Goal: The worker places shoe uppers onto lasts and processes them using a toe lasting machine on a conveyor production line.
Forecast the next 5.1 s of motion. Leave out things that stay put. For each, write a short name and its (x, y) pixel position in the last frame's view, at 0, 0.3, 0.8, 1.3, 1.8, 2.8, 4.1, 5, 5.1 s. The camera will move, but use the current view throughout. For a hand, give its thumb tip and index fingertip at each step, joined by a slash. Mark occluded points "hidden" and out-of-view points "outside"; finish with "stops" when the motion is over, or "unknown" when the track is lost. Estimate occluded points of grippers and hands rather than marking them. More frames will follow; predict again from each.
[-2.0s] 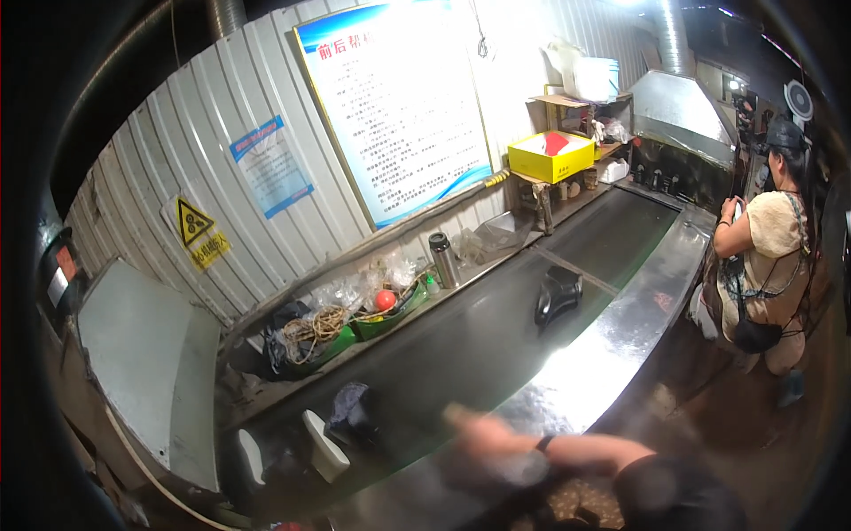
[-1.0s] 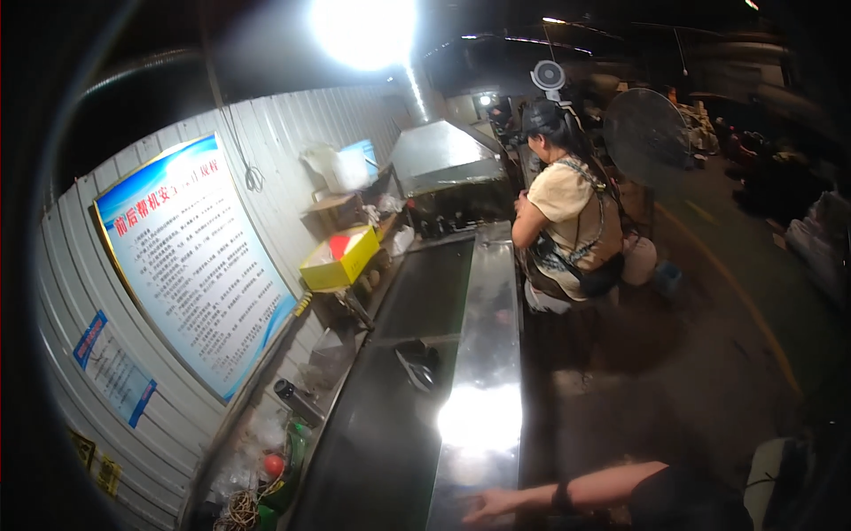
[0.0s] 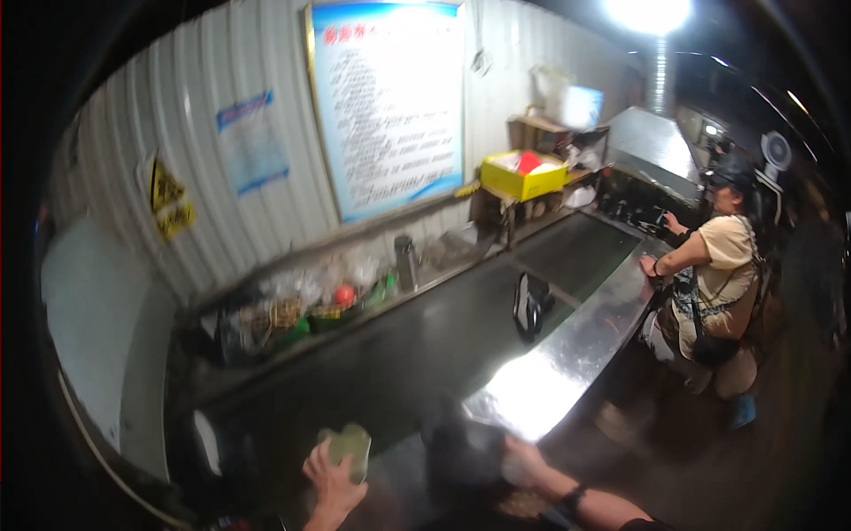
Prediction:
black leather shoe upper: (463, 458) (445, 427) (433, 462) (434, 484) (434, 474) (410, 520) hidden hidden hidden
pale green shoe last: (348, 451) (401, 464) (438, 491) (476, 514) hidden hidden hidden hidden hidden
left hand: (359, 477)/(352, 458) (462, 508)/(464, 494) (415, 453)/(412, 449) (391, 459)/(395, 463) (370, 457)/(368, 462) (374, 501)/(365, 506) unknown
right hand: (506, 440)/(496, 438) (526, 431)/(512, 440) (536, 451)/(517, 450) outside/(474, 516) (477, 529)/(470, 479) (446, 498)/(434, 468) unknown

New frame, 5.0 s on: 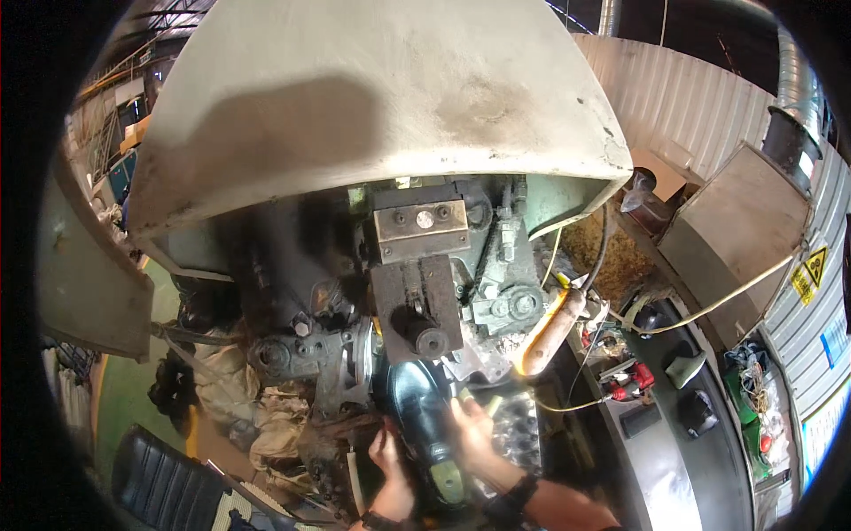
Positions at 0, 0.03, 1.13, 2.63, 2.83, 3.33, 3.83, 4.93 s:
black leather shoe upper: (420, 412) (419, 412) (407, 447) (435, 424) (440, 426) (467, 432) (521, 459) (466, 504)
pale green shoe last: (447, 478) (446, 478) (439, 511) (409, 451) (405, 452) (409, 454) (432, 476) (435, 454)
left hand: (385, 418)/(400, 416) (384, 419)/(400, 417) outside (452, 464)/(388, 429) (451, 466)/(387, 430) (450, 466)/(394, 431) (435, 441)/(450, 436) (370, 433)/(387, 425)
right hand: (451, 401)/(455, 388) (451, 401)/(453, 389) (521, 453)/(521, 426) (493, 450)/(490, 434) (491, 450)/(489, 435) (491, 449)/(489, 434) (499, 450)/(493, 433) (424, 484)/(468, 428)

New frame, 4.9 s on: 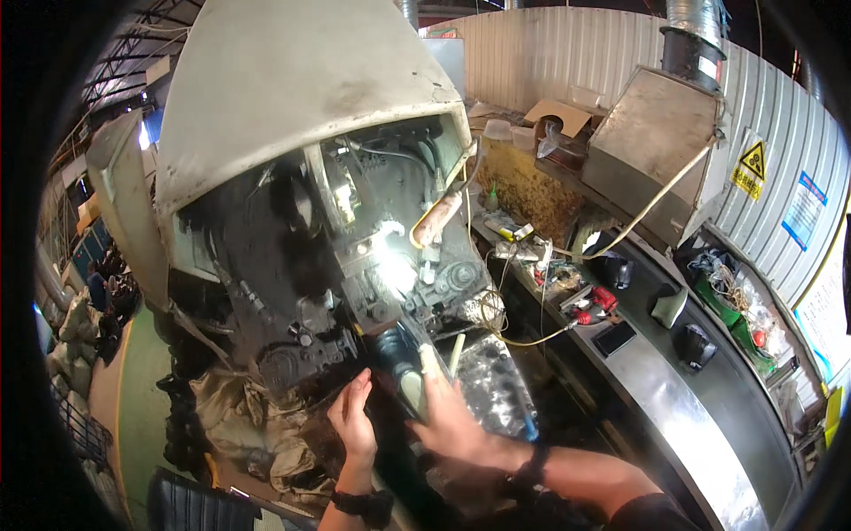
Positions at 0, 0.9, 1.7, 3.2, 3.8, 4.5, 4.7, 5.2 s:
black leather shoe upper: (398, 356) (724, 414) (810, 422) (810, 422) (810, 422) (810, 422) (810, 422) hidden
pale green shoe last: (414, 392) (625, 487) hidden hidden hidden hidden hidden hidden
black leather shoe upper: (693, 346) (693, 346) (693, 346) (703, 453) (698, 464) (675, 440) (672, 439) (664, 452)
pale green shoe last: (669, 308) (669, 308) (669, 308) hidden (715, 402) (693, 459) (695, 451) (681, 469)
left hand: (352, 384)/(367, 376) (591, 379)/(590, 370) (601, 415)/(601, 404) (665, 338)/(662, 314) (680, 441)/(696, 442) (691, 397)/(684, 403) (690, 395)/(683, 397) (686, 421)/(671, 414)
right hand: (409, 422)/(430, 355) (617, 506)/(656, 453) (710, 434)/(711, 431) (702, 480)/(703, 483) (707, 493)/(703, 490) (670, 476)/(692, 458) (682, 458)/(713, 457) (655, 495)/(686, 471)

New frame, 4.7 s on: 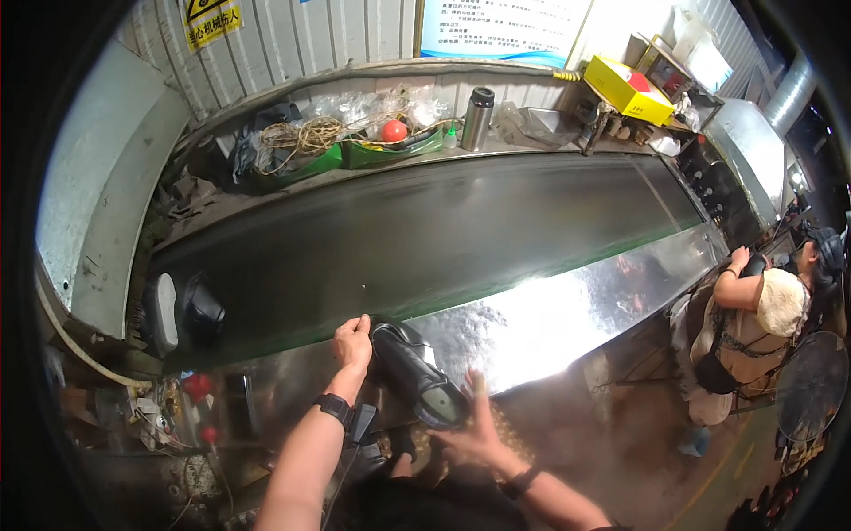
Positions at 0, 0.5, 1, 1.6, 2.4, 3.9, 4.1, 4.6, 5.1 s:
black leather shoe upper: (412, 369) (421, 393) (405, 402) outside hidden hidden hidden hidden hidden
pale green shoe last: (440, 405) (452, 428) (458, 447) outside hidden hidden hidden hidden hidden
left hand: (368, 317)/(365, 322) (398, 347)/(377, 354) (365, 360)/(364, 367) outside unknown
right hand: (435, 425)/(474, 373) (467, 457)/(466, 404) (466, 468)/(455, 419) outside/(298, 506) outside outside outside outside outside

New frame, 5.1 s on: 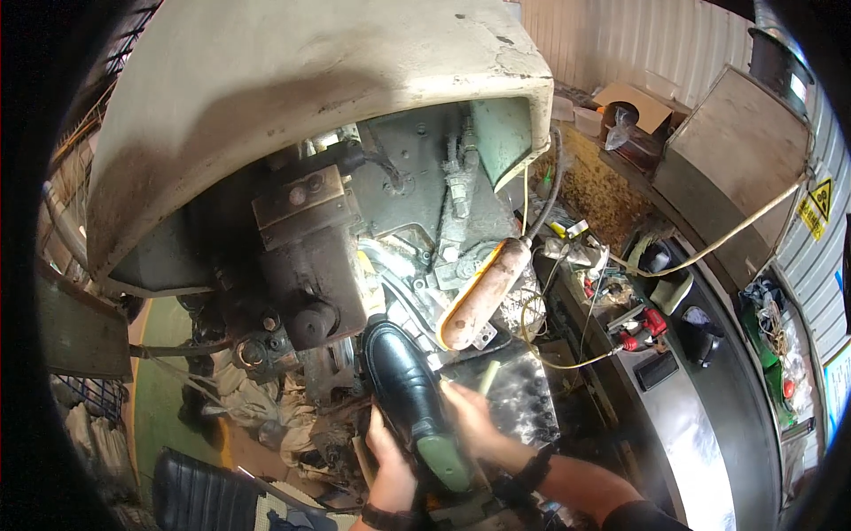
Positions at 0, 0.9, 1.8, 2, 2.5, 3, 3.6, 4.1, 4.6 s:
pale green shoe last: (444, 461) (447, 456) (447, 456) (435, 443) (425, 439) (425, 449) (419, 443) (426, 448) (429, 442)
left hand: (375, 399)/(400, 388) (317, 471)/(320, 471) (376, 442)/(373, 420) (462, 444)/(394, 409) (447, 440)/(389, 410) (369, 443)/(381, 407) (461, 449)/(384, 414) (464, 465)/(391, 427) (412, 466)/(385, 441)
right hand: (444, 385)/(433, 380) (543, 399)/(539, 386) (516, 420)/(512, 398) (506, 417)/(502, 394) (501, 421)/(500, 403) (500, 418)/(496, 403) (502, 418)/(498, 403) (502, 418)/(499, 400) (510, 412)/(507, 390)

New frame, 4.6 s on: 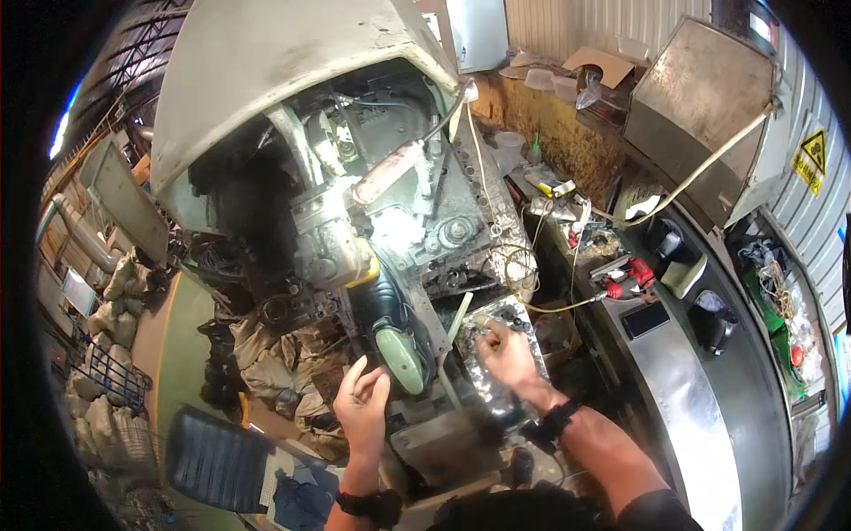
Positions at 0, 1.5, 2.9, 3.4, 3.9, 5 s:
black leather shoe upper: (382, 308) (370, 378) (744, 456) (774, 508) stops
pale green shoe last: (400, 358) (459, 399) hidden hidden hidden hidden
black leather shoe upper: (711, 321) (711, 321) (711, 321) (711, 321) (713, 352) (706, 465)
pale green shoe last: (685, 276) (685, 276) (685, 276) (685, 276) (685, 276) (710, 418)
left hand: (383, 379)/(363, 357) (358, 358)/(349, 336) (622, 428)/(622, 415) (656, 403)/(653, 393) (730, 387)/(731, 383) (684, 462)/(699, 466)
right hand: (480, 340)/(478, 320) (444, 422)/(439, 353) (751, 473)/(758, 466) (665, 439)/(681, 422) (686, 491)/(693, 494) (714, 507)/(709, 497)

